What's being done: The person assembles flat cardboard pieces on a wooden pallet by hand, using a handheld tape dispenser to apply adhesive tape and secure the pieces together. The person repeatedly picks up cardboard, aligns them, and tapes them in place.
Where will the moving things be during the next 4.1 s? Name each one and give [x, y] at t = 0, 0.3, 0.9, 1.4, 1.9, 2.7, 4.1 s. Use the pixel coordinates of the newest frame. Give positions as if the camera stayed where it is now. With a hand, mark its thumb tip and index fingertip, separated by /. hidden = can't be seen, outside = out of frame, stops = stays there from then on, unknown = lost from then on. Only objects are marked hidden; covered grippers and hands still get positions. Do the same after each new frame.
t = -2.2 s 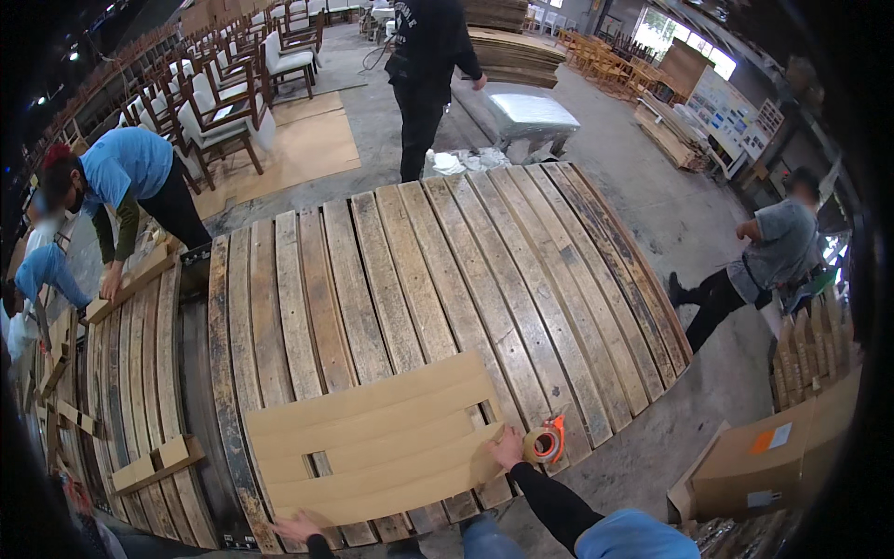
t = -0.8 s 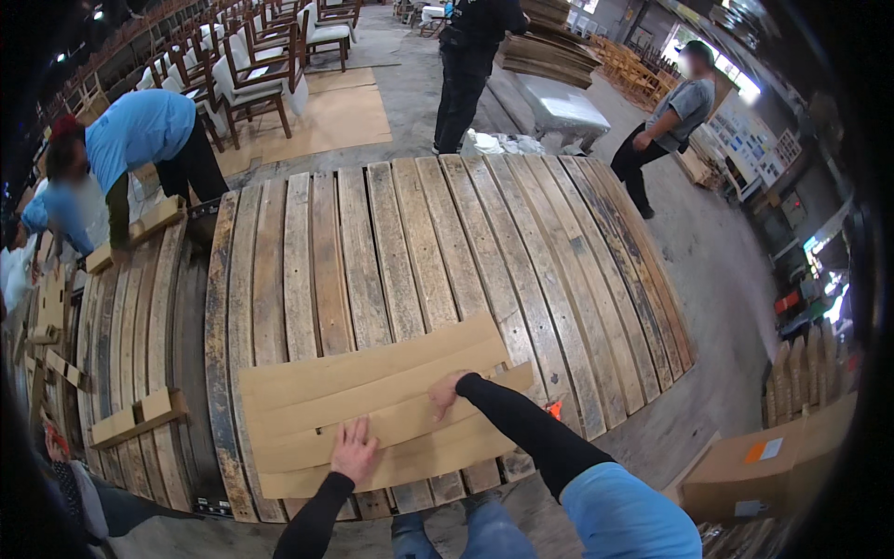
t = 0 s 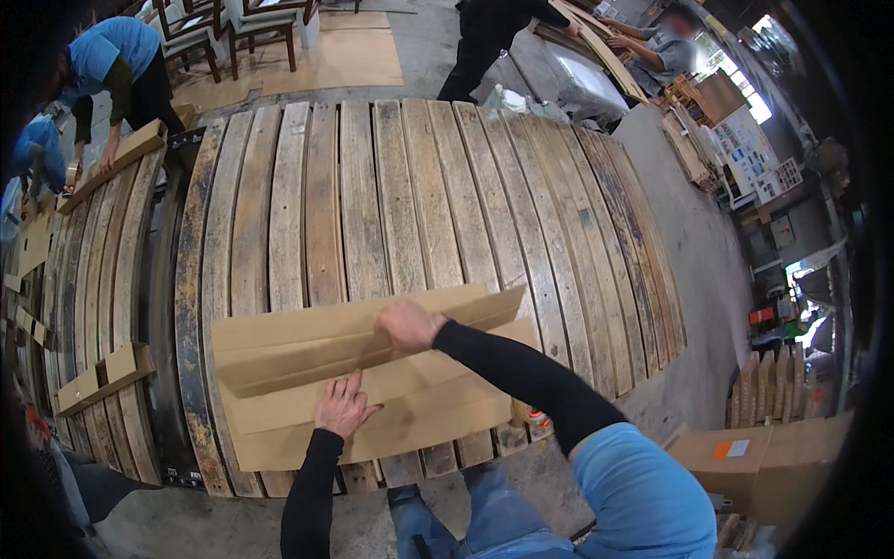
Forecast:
orange tape dispenser: [535, 415] [535, 415] [535, 415] [554, 384] [564, 389] [453, 398] [454, 386]
creased cardboard piece with cutouts: [374, 366] [381, 374] [407, 379] [432, 374] [426, 386] [415, 389] [414, 377]
left hand: [375, 410]/[356, 402] [368, 412]/[356, 410] [368, 415]/[367, 397] [400, 405]/[388, 390] [414, 405]/[404, 393] [422, 402]/[412, 387] [415, 384]/[402, 365]
right hand: [397, 342]/[385, 330] [407, 398]/[381, 381] [414, 398]/[397, 364] [549, 391]/[558, 388] [572, 394]/[569, 382] [460, 412]/[450, 393] [462, 409]/[451, 390]

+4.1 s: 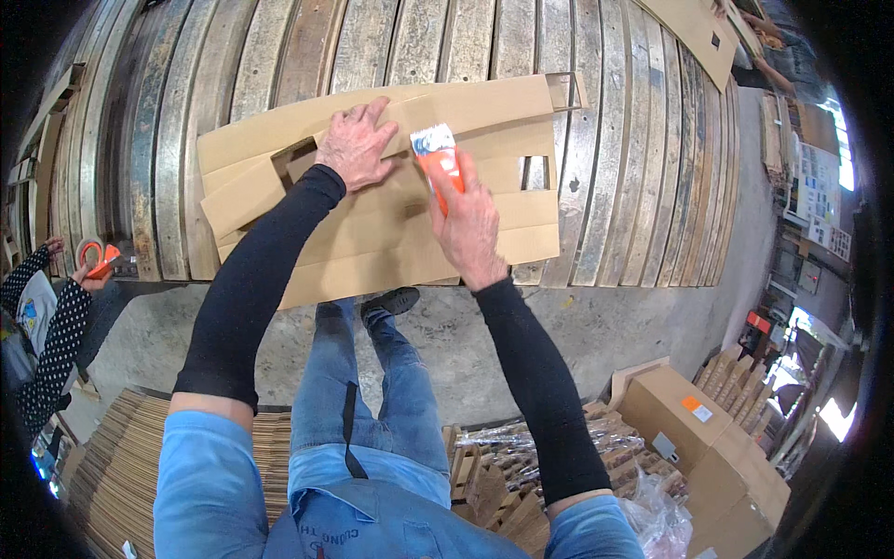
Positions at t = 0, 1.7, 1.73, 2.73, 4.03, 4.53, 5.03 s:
orange tape dispenser: [439, 164] [598, 247] [597, 246] [604, 259] [604, 259] [575, 257] [650, 278]
creased cardboard piece with cutouts: [388, 133] outside stops
creased cardboard piece with cutouts: [384, 224] [435, 159] [437, 160] [469, 179] [501, 161] [575, 170] [635, 226]
left hand: [394, 158]/[384, 131] [372, 264]/[393, 251] [374, 261]/[395, 247] [436, 222]/[436, 215] [465, 207]/[469, 189] [533, 217]/[532, 201] [596, 254]/[602, 243]
right hand: [441, 201]/[434, 167] [600, 255]/[595, 246] [599, 256]/[594, 246] [541, 195]/[518, 150] [584, 214]/[608, 193] [579, 268]/[583, 259] [659, 292]/[667, 273]

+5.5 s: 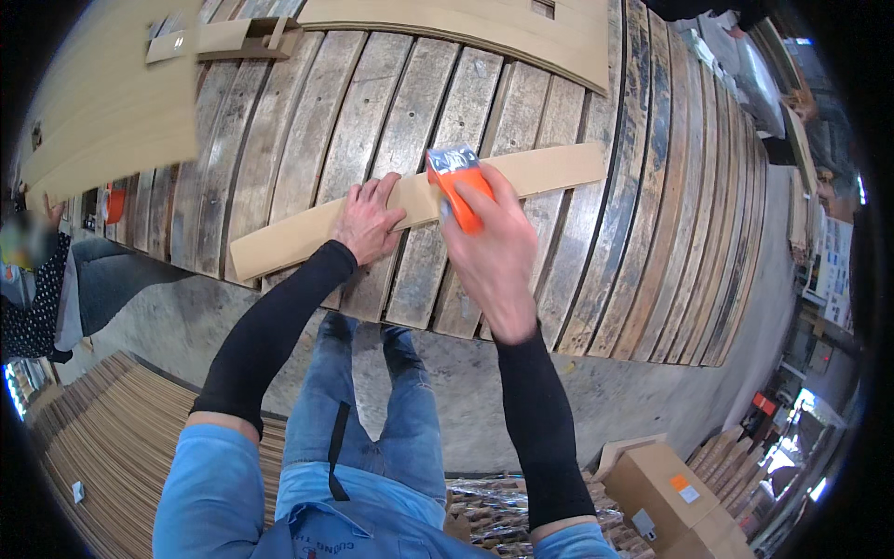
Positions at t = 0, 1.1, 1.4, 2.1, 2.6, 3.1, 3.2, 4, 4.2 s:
orange tape dispenser: [460, 186] [469, 186] [487, 227] [475, 229] [465, 225] [543, 340] [554, 359] [592, 366] [607, 357]
creased cardboard piece with cutouts: [416, 200] [398, 206] [408, 211] [448, 191] [447, 185] [367, 165] [345, 142] [327, 175] [336, 160]
left hand: [393, 231]/[396, 216] [431, 218]/[427, 196] [440, 230]/[434, 210] [425, 228]/[414, 195] [464, 204]/[453, 173] [385, 190]/[392, 157] [357, 174]/[360, 144] [367, 221]/[356, 188] [429, 268]/[428, 240]
right hand: [458, 207]/[461, 187] [470, 211]/[467, 185] [492, 253]/[489, 229] [478, 262]/[473, 232] [461, 243]/[459, 232] [546, 341]/[544, 320] [554, 364]/[557, 344] [598, 371]/[594, 362] [614, 366]/[605, 356]

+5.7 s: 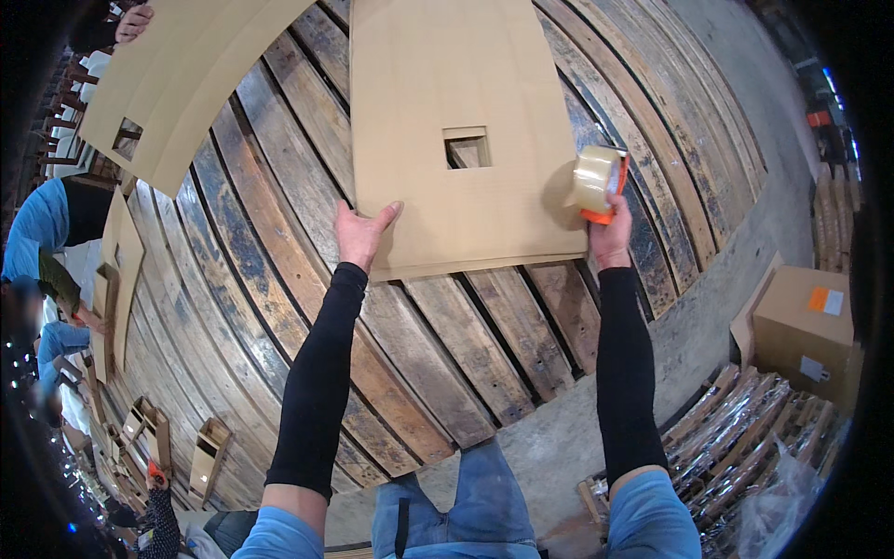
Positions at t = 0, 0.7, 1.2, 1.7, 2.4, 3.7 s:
orange tape dispenser: [599, 184] [459, 445] [642, 310] [589, 373] stops
stack of flat cardboard sheets: [458, 119] [408, 300] [413, 305] [371, 270] stops
creased cardboard piece with cutouts: hidden hidden hidden [384, 358] [386, 383] [406, 358]
left hand: [395, 207]/[357, 202] [257, 363]/[240, 330] [376, 453]/[376, 438] [354, 457]/[354, 452] [382, 416]/[364, 415] [408, 391]/[388, 378]
right hand: [611, 193]/[599, 177] [474, 440]/[484, 405] [655, 310]/[658, 310] [500, 391]/[472, 368] [439, 289]/[426, 244] [474, 343]/[417, 338]

